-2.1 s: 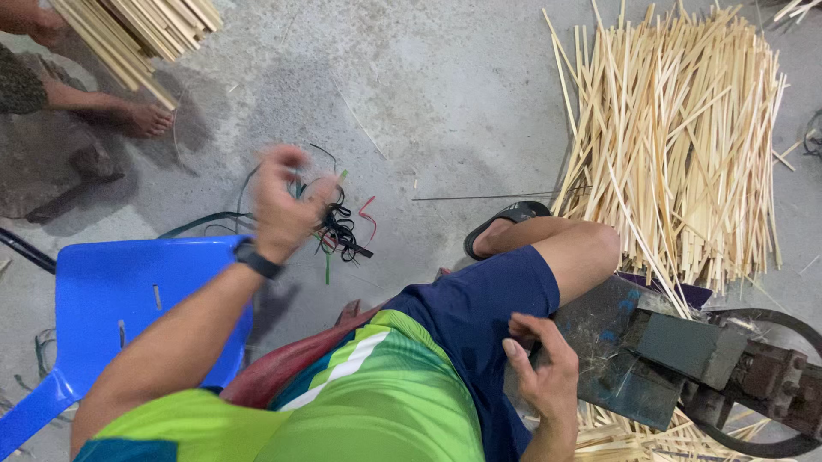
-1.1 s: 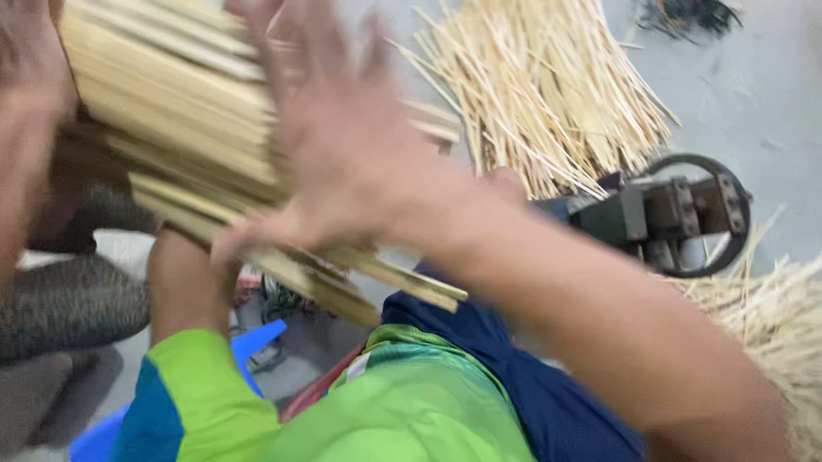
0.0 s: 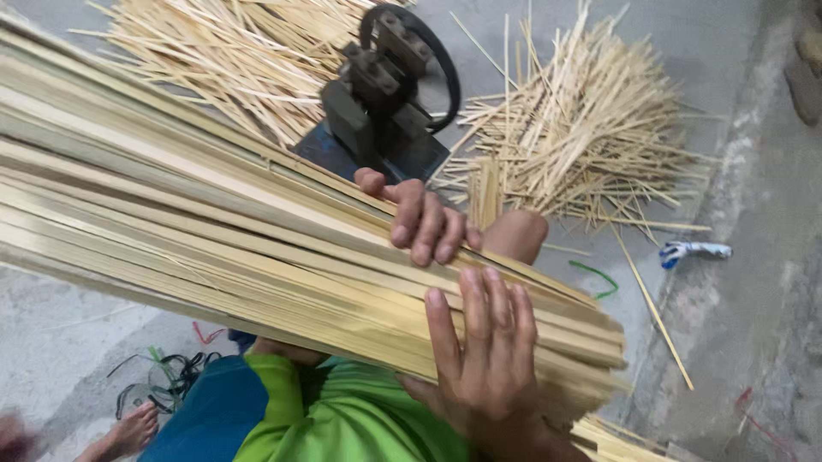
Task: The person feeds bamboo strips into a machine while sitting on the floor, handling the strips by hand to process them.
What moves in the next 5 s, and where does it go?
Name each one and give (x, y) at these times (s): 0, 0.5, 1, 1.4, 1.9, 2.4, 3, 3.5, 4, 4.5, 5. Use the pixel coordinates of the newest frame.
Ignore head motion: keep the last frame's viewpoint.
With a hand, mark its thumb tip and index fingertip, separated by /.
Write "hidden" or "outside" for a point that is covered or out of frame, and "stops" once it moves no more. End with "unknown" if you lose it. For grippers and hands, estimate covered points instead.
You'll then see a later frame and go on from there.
large bundle of bamboo strips: (295, 250) (371, 289) (370, 269) (367, 269) (369, 258) (371, 262) (410, 309) (387, 298) (367, 282) (359, 268) (366, 270)
small bundle of yellow bamboo strips: (484, 193) (484, 193) (484, 193) (484, 193) (484, 193) (484, 193) (484, 193) (484, 193) (484, 193) (461, 191) (500, 191)
left hand: (367, 163)/(397, 194) (465, 183)/(489, 201) (430, 242)/(451, 246) (405, 247)/(445, 236) (351, 267)/(370, 244) (319, 239)/(333, 246) (353, 296)/(359, 300) (351, 284)/(350, 303) (343, 278)/(335, 292) (339, 270)/(316, 265) (330, 276)/(308, 262)
right hand: (396, 380)/(432, 292) (497, 353)/(517, 352) (448, 373)/(491, 264) (449, 361)/(472, 257) (399, 231)/(413, 211) (408, 235)/(396, 232) (533, 218)/(521, 219) (463, 253)/(472, 268) (461, 241)/(469, 255) (465, 247)/(472, 258) (499, 243)/(507, 252)

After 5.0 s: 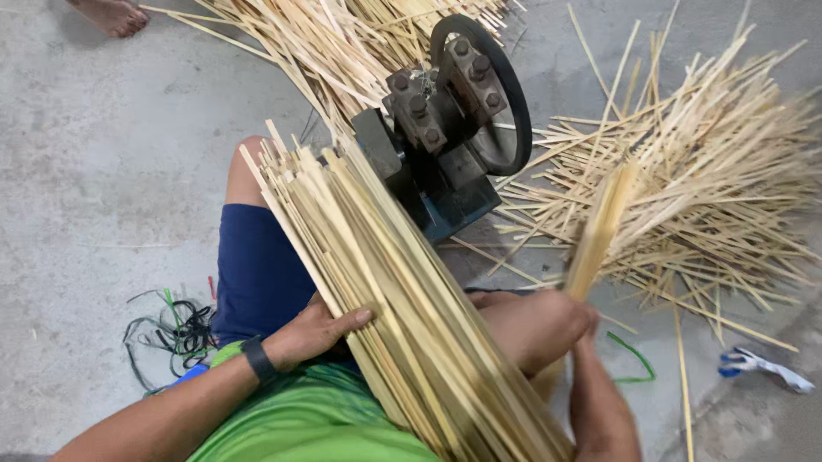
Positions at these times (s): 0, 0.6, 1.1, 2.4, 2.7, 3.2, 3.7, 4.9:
large bundle of bamboo strips: (405, 308) (364, 353) (329, 256) stops
small bundle of yellow bamboo strips: (588, 263) (469, 326) (325, 301) (322, 327) (333, 339) stops
single bamboo strip: hidden hidden hidden (405, 336) (413, 299) (507, 310) (463, 220) hidden
left hand: (365, 316)/(347, 275) (311, 355)/(347, 308) (356, 213)/(371, 209) (251, 269)/(269, 251) (144, 217)/(179, 213) (336, 70)/(343, 69) (391, 79)/(395, 89) (384, 66)/(383, 71)
right hand: (557, 299)/(562, 310) (546, 423)/(573, 386) (416, 387)/(445, 347) (343, 309)/(340, 302) (428, 307)/(424, 302) (476, 253)/(479, 244) (459, 288)/(478, 265) (507, 303)/(513, 288)

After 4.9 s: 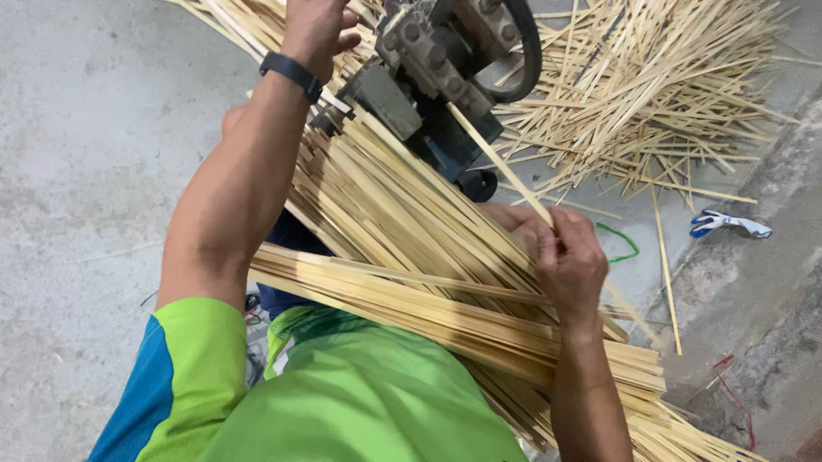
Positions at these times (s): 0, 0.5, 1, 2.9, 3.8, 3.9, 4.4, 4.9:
single bamboo strip: (546, 216) (458, 113) hidden hidden hidden hidden hidden hidden
single bamboo strip: hidden (457, 281) (561, 231) hidden hidden hidden hidden hidden
single bamboo strip: hidden hidden (435, 286) (510, 183) hidden hidden hidden hidden
single bamboo strip: hidden hidden hidden (438, 269) (539, 212) (503, 182) hidden hidden
single bamboo strip: hidden hidden hidden hidden hidden hidden (534, 320) (596, 250)
left hand: outside (370, 6)/(372, 16) outside outside outside outside outside/(363, 17) unknown
right hand: (547, 225)/(550, 209) (472, 289)/(477, 280) (563, 232)/(562, 226) (452, 278)/(461, 264) (528, 220)/(533, 204) (500, 225)/(510, 210) (439, 307)/(447, 296) (593, 261)/(597, 253)

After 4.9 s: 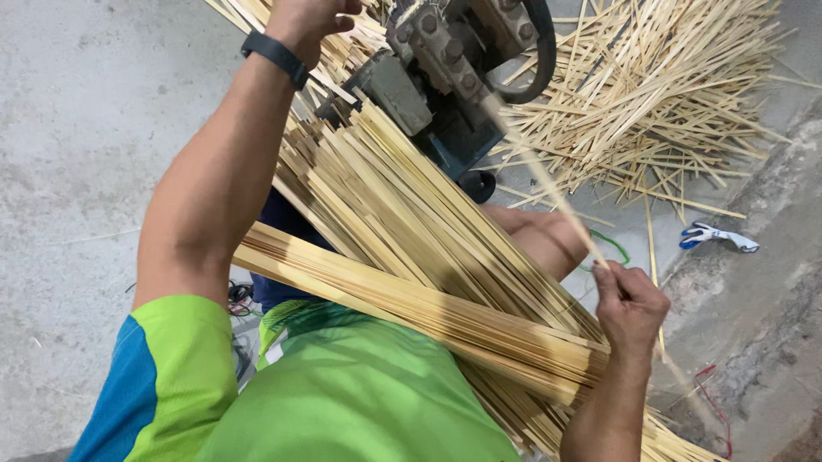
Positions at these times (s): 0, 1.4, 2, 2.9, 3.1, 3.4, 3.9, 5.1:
small bundle of yellow bamboo strips: (430, 314) (370, 268) (609, 169) (600, 212) (598, 214) (592, 224) (599, 217) (597, 260)
right hand: (594, 265)/(598, 258) (378, 307)/(391, 250) (636, 252)/(638, 215) (570, 200)/(572, 182) (575, 206)/(572, 185) (556, 200)/(556, 191) (552, 211)/(567, 198) (576, 221)/(594, 215)

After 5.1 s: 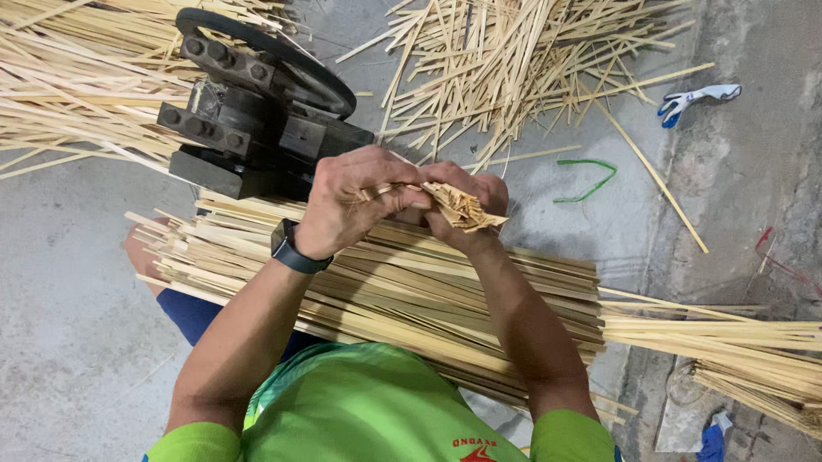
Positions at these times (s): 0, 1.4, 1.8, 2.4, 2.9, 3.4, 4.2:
small bundle of yellow bamboo strips: (460, 208) (432, 219) (434, 219) (447, 217) (461, 210) (496, 160) (456, 177)
handful of bamboo strips: (366, 195) (340, 206) (347, 208) (362, 205) (367, 196) (365, 166) (379, 181)
left hand: (423, 200)/(424, 174) (394, 209)/(396, 190) (397, 211)/(399, 190) (397, 219)/(403, 193) (394, 208)/(404, 184) (408, 173)/(404, 153) (425, 194)/(424, 160)
right hand: (410, 187)/(421, 172) (405, 202)/(400, 185) (393, 199)/(398, 185) (396, 207)/(404, 180) (405, 187)/(414, 184) (465, 149)/(468, 137) (417, 191)/(418, 170)

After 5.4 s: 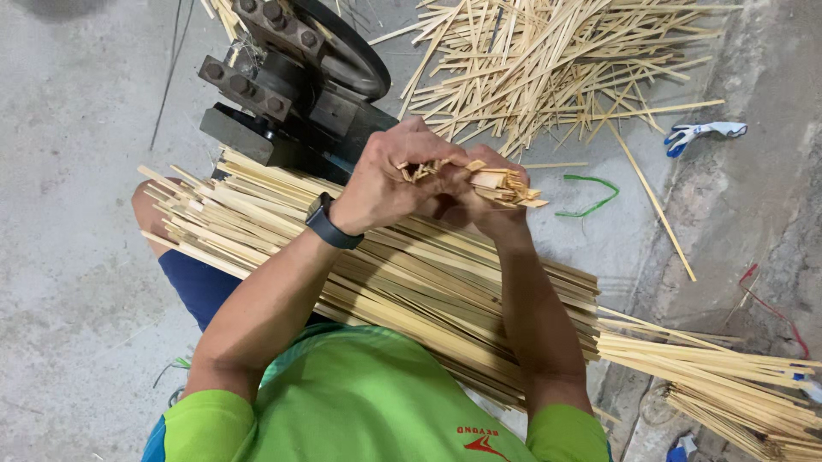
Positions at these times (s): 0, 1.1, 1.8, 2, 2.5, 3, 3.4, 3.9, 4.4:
small bundle of yellow bamboo strips: (501, 187) (527, 180) (690, 109) (654, 139) (517, 171) (538, 170) (510, 164) (532, 156) (498, 176)
handful of bamboo strips: (421, 169) (421, 160) (418, 153) (419, 140) (425, 142) (433, 138) (432, 138) (435, 140) (454, 143)
left hand: (458, 179)/(468, 156) (464, 172)/(464, 149) (464, 172)/(455, 151) (467, 156)/(459, 139) (470, 158)/(465, 137) (468, 165)/(463, 131) (467, 170)/(454, 135) (463, 161)/(466, 129) (471, 175)/(486, 121)
right hand: (445, 176)/(452, 168) (486, 156)/(491, 152) (672, 64)/(668, 69) (612, 117)/(630, 95) (471, 160)/(480, 138) (491, 152)/(496, 144) (456, 160)/(463, 143) (482, 142)/(485, 130) (444, 167)/(458, 143)

